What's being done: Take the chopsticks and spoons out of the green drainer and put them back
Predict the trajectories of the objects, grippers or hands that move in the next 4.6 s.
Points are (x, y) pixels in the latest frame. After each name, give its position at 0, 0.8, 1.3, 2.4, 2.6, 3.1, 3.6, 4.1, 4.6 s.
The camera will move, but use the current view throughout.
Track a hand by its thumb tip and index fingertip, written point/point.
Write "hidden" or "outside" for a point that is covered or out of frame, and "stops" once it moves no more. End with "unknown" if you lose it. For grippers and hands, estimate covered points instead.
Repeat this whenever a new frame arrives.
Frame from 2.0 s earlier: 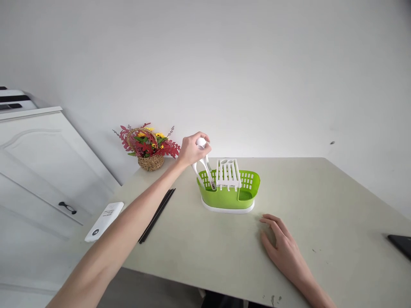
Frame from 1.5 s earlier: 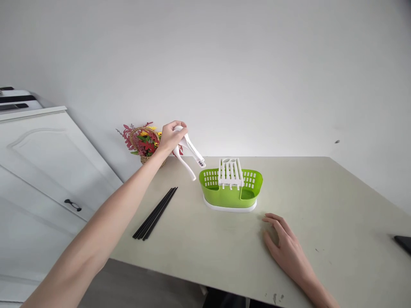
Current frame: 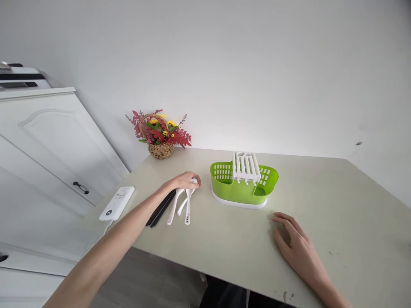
green cutlery drainer: (243, 182) (243, 182) (243, 182) (243, 182) (243, 182) (244, 182) (210, 161) (194, 160) (192, 159)
left hand: (196, 187)/(199, 187) (199, 189)/(202, 188) (201, 188)/(204, 186) (199, 164)/(199, 164) (218, 150)/(217, 150) (263, 176)/(258, 158) (215, 153)/(217, 141) (197, 152)/(198, 141) (227, 209)/(227, 212)

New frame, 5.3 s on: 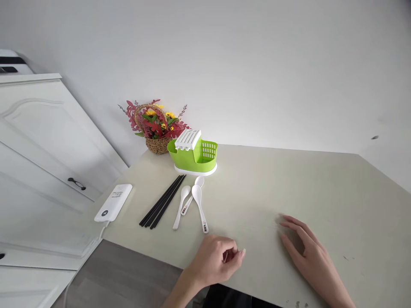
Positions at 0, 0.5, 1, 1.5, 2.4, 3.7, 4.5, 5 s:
left hand: (243, 255)/(230, 267) (244, 254)/(231, 265) (221, 243)/(217, 255) (167, 220)/(154, 205) (166, 218)/(150, 203) (162, 218)/(155, 207) (162, 214)/(155, 198) (162, 213)/(160, 203)

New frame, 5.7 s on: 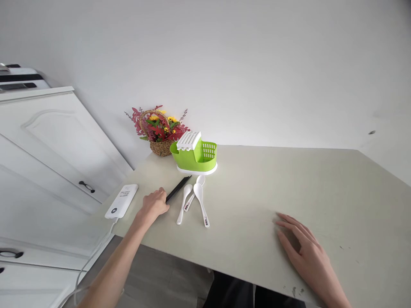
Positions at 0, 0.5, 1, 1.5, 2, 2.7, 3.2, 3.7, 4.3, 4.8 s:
bundle of black chopsticks: (174, 192) (170, 191) (165, 188) (194, 189) (241, 199) (243, 201) (247, 204) (250, 208) (251, 220) (251, 220)
left hand: (163, 207)/(164, 197) (163, 201)/(161, 196) (158, 199)/(156, 198) (185, 204)/(187, 200) (231, 213)/(232, 211) (232, 214)/(234, 209) (239, 217)/(238, 212) (243, 225)/(243, 218) (241, 229)/(235, 218) (205, 203)/(189, 188)
right hand: (281, 233)/(275, 224) (280, 233)/(275, 224) (280, 233)/(275, 224) (280, 233)/(275, 224) (282, 231)/(275, 223) (281, 231)/(275, 223) (281, 231)/(275, 223) (281, 232)/(275, 223) (281, 231)/(275, 223) (273, 234)/(272, 213)

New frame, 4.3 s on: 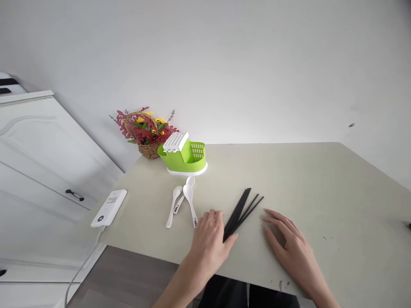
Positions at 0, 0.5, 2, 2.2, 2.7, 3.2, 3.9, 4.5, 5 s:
white plastic spoons: (184, 198) (184, 198) (248, 202) (283, 210) (279, 210) (277, 214) (265, 224) stops
green cutlery drainer: (182, 156) (182, 156) (182, 156) (182, 156) (182, 156) (182, 156) (182, 155) (250, 158) (266, 163)
left hand: (229, 230)/(223, 219) (194, 205)/(178, 192) (235, 212)/(233, 211) (271, 220)/(268, 220) (265, 222)/(269, 218) (277, 224)/(270, 209) (183, 143)/(179, 135) (278, 151)/(267, 138) (251, 167)/(249, 158)
right hand: (268, 229)/(262, 220) (260, 233)/(259, 211) (300, 228)/(291, 215) (314, 228)/(303, 216) (311, 228)/(305, 212) (309, 228)/(304, 213) (307, 230)/(302, 215) (310, 227)/(301, 214) (310, 228)/(301, 219)

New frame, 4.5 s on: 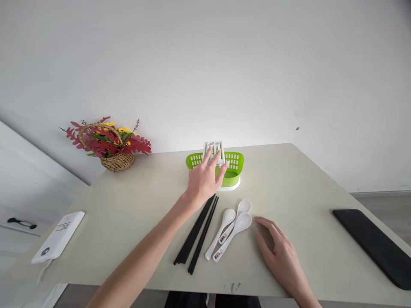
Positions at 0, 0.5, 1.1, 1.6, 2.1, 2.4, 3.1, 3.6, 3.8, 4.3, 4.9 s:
green cutlery drainer: (215, 169) (227, 174) stops
pair of black chopsticks: hidden hidden hidden hidden (187, 227) (182, 227) (177, 218) (175, 218) (162, 227) (158, 231) (193, 149)
left hand: (228, 166)/(221, 153) (202, 184)/(202, 175) (184, 241)/(181, 242) (183, 247)/(181, 245) (179, 245)/(178, 242) (174, 243)/(174, 240) (173, 239)/(175, 241) (177, 239)/(181, 241) (176, 241)/(182, 241) (177, 242)/(181, 244) (173, 237)/(176, 234)
right hand: (259, 234)/(255, 222) (260, 235)/(255, 226) (262, 227)/(260, 214) (246, 198)/(243, 181) (250, 198)/(255, 180) (266, 223)/(271, 208) (268, 229)/(271, 218) (190, 222)/(193, 205) (162, 214)/(167, 220) (156, 215)/(168, 225) (199, 123)/(208, 136)

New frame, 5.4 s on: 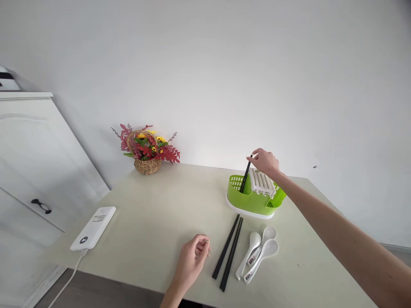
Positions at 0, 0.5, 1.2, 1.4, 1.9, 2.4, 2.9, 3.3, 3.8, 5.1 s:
pair of black chopsticks: (226, 246) (226, 246) (223, 235) (222, 231) (216, 219) (217, 241) (215, 244) (228, 205) (242, 173) (247, 175)
left hand: (210, 243)/(211, 245) (227, 264)/(220, 255) (214, 246)/(212, 249) (212, 241)/(211, 241) (204, 237)/(207, 238) (214, 255)/(214, 254) (214, 257)/(214, 257) (214, 258)/(216, 262) (213, 254)/(214, 261) (213, 253)/(213, 260)
right hand: (247, 157)/(251, 156) (251, 223)/(249, 227) (264, 267)/(270, 273) (266, 270)/(272, 274) (256, 245)/(255, 249) (232, 230)/(220, 228) (217, 233)/(222, 244) (246, 183)/(243, 194) (248, 151)/(249, 161) (240, 180)/(236, 181)

